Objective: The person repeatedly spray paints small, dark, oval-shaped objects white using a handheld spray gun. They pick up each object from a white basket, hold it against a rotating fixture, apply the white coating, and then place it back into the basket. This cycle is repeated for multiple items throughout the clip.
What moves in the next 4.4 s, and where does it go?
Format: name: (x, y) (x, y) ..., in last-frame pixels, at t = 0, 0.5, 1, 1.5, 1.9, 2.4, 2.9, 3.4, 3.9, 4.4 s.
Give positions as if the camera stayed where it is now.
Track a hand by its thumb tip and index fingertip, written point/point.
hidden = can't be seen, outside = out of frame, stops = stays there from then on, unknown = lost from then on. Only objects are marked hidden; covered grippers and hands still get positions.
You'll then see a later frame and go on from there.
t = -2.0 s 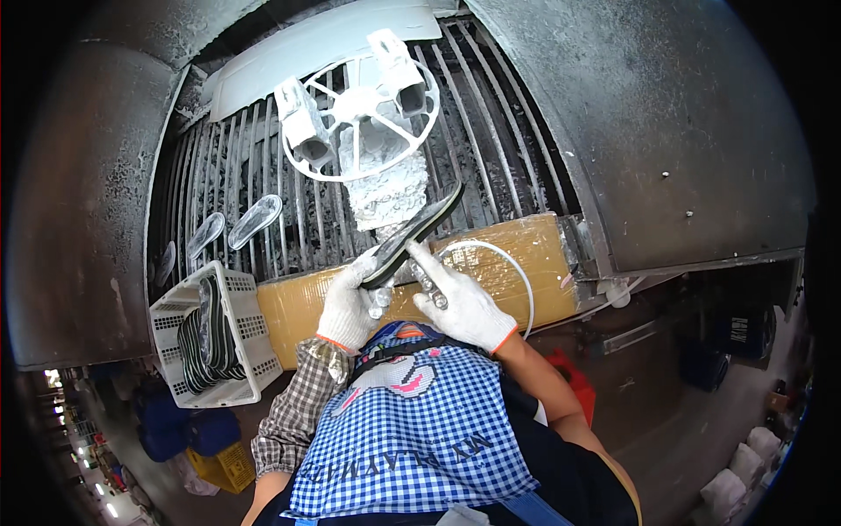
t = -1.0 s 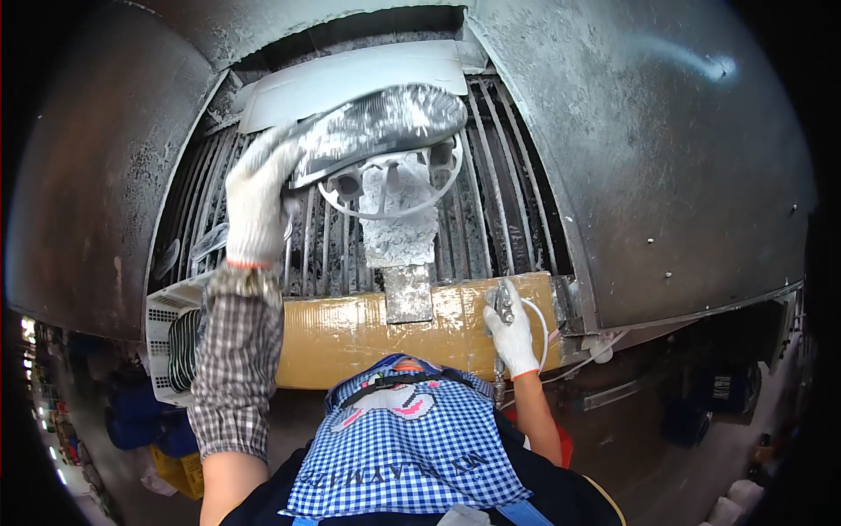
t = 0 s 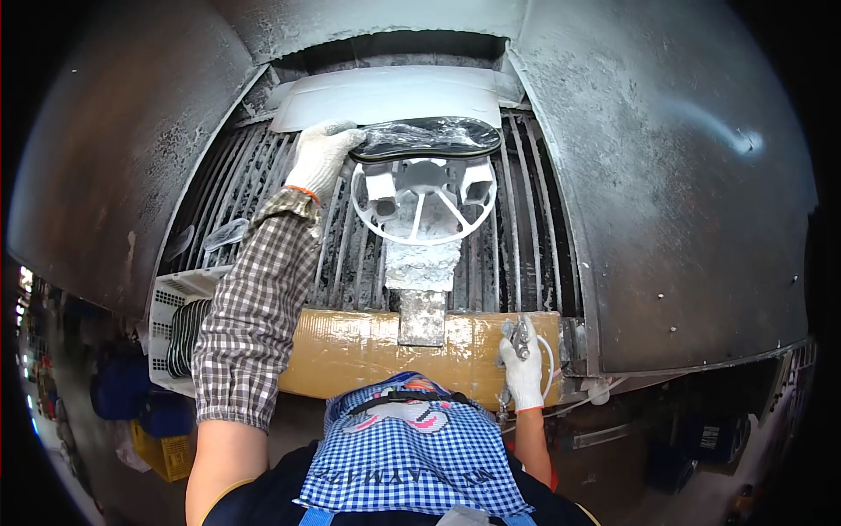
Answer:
metal spray gun: (518, 338) (526, 324) (467, 246) (467, 216) (495, 213) (495, 216) (537, 210) (537, 217) (572, 215) (557, 249)
left hand: (359, 133)/(361, 130) (339, 168)/(329, 160) (402, 239)/(418, 230) (417, 233)/(427, 221) (415, 232)/(426, 226) (417, 242)/(427, 232) (411, 240)/(429, 232) (391, 244)/(408, 238) (363, 240)/(382, 229) (380, 248)/(396, 237)
right hand: (505, 342)/(524, 316) (515, 327)/(531, 299) (451, 267)/(455, 220) (458, 225)/(464, 183) (485, 217)/(495, 182) (486, 226)/(494, 187) (531, 211)/(543, 180) (525, 221)/(538, 188) (569, 212)/(579, 184) (561, 251)/(565, 215)

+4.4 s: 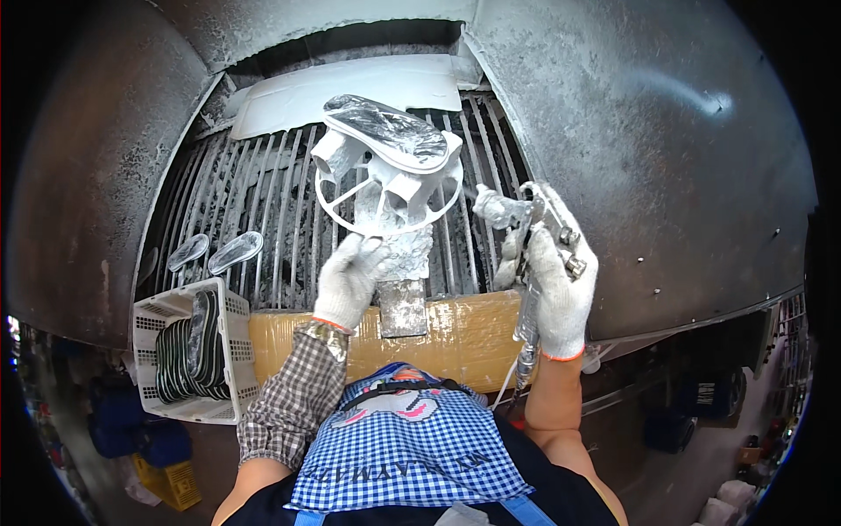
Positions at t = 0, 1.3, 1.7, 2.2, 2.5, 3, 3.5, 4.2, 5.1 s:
metal spray gun: (532, 224) (479, 203) (472, 185) (490, 173) (510, 170) (496, 181) (501, 190) (532, 217) (520, 223)
left hand: (352, 243)/(367, 231) (292, 215)/(316, 207) (271, 200)/(301, 195) (264, 180)/(291, 178) (264, 167)/(287, 167) (362, 242)/(371, 241) (357, 232)/(376, 225) (314, 229)/(341, 220) (323, 231)/(355, 222)
right hand: (537, 225)/(537, 190) (480, 209)/(477, 172) (474, 188)/(474, 158) (489, 172)/(489, 146) (510, 168)/(508, 143) (484, 188)/(493, 155) (493, 196)/(500, 162) (533, 222)/(534, 188) (524, 230)/(523, 193)

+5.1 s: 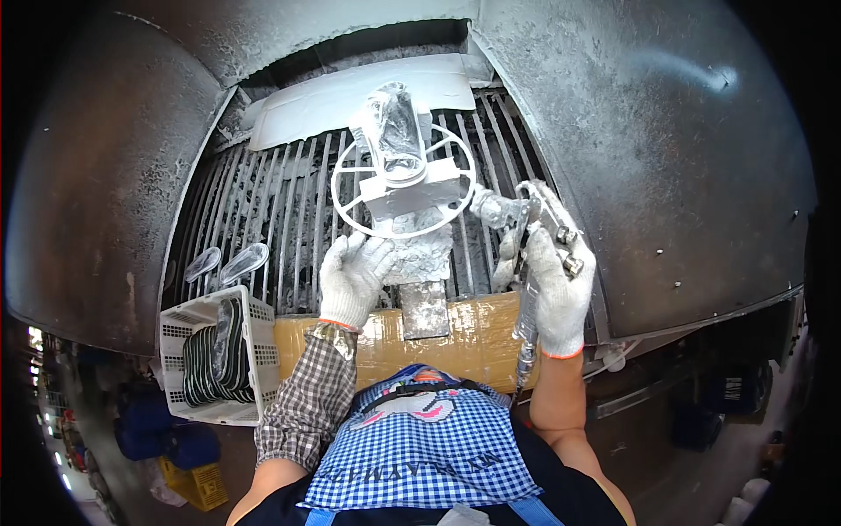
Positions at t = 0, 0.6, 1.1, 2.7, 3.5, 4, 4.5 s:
plastic-wrapped shoe sole: (396, 133) (396, 133) (396, 133) (376, 131) (326, 285) (292, 261) (292, 261)
metal spray gun: (528, 221) (490, 191) (506, 194) (502, 296) (483, 305) (483, 302) (473, 305)
left hand: (339, 237)/(372, 226) (296, 214)/(320, 206) (286, 193)/(311, 188) (400, 129)/(394, 121) (327, 281)/(330, 273) (323, 277)/(331, 279) (227, 369)/(189, 369)
right hand: (531, 228)/(530, 189) (486, 197)/(486, 163) (496, 200)/(507, 164) (495, 302)/(500, 275) (475, 310)/(482, 284) (472, 310)/(481, 285) (467, 313)/(468, 289)

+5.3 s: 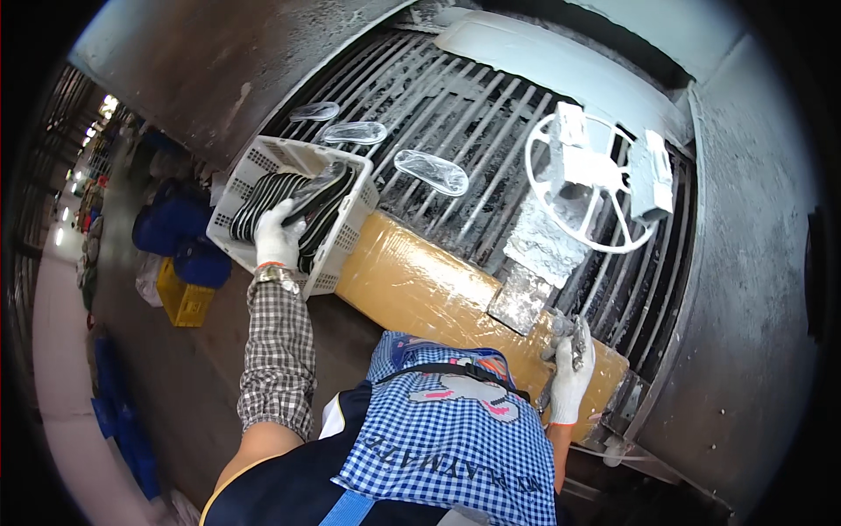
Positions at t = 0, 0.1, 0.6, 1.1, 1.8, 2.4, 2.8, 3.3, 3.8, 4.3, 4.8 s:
plastic-wrapped shoe sole: (313, 195) (319, 196) (414, 208) (571, 289) (582, 288) (622, 266) (649, 138) (639, 139) stops
metal spray gun: (573, 339) (573, 340) (572, 343) (566, 338) (538, 332) (597, 351) (587, 361) (588, 360) (592, 359) (647, 301) (644, 239)
left hand: (300, 218)/(283, 197) (301, 220)/(291, 202) (357, 221)/(360, 190) (506, 280)/(541, 272) (512, 286)/(549, 280) (545, 221)/(545, 189) (571, 76)/(575, 64) (575, 81)/(573, 81) (564, 98)/(555, 97) (512, 198)/(512, 196) (550, 239)/(565, 227)
right hand: (565, 339)/(580, 319) (565, 342)/(578, 321) (560, 346)/(577, 324) (546, 343)/(586, 304) (521, 343)/(554, 295) (588, 348)/(609, 331) (579, 358)/(596, 343) (576, 358)/(594, 343) (583, 356)/(601, 339) (640, 313)/(655, 269) (631, 250)/(656, 208)

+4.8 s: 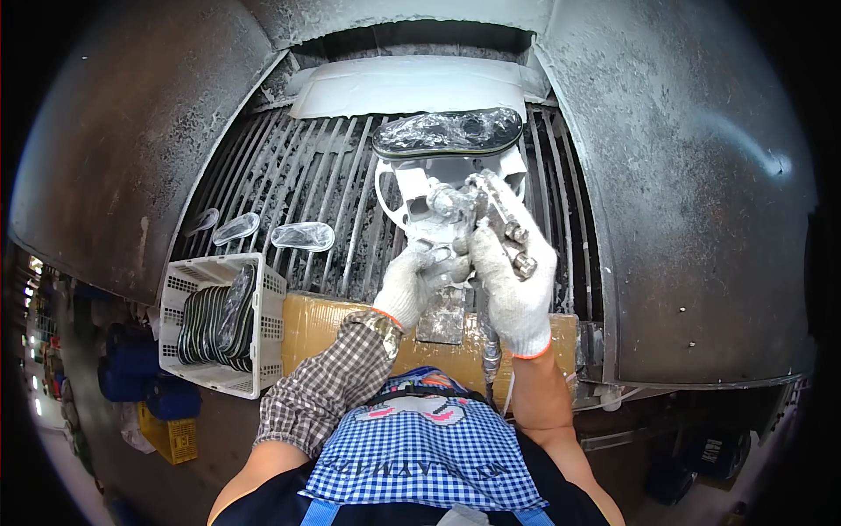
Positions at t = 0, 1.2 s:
metal spray gun: (484, 217) (568, 229)
left hand: (431, 253)/(442, 235) (401, 242)/(417, 230)
right hand: (471, 234)/(485, 183) (569, 228)/(573, 193)

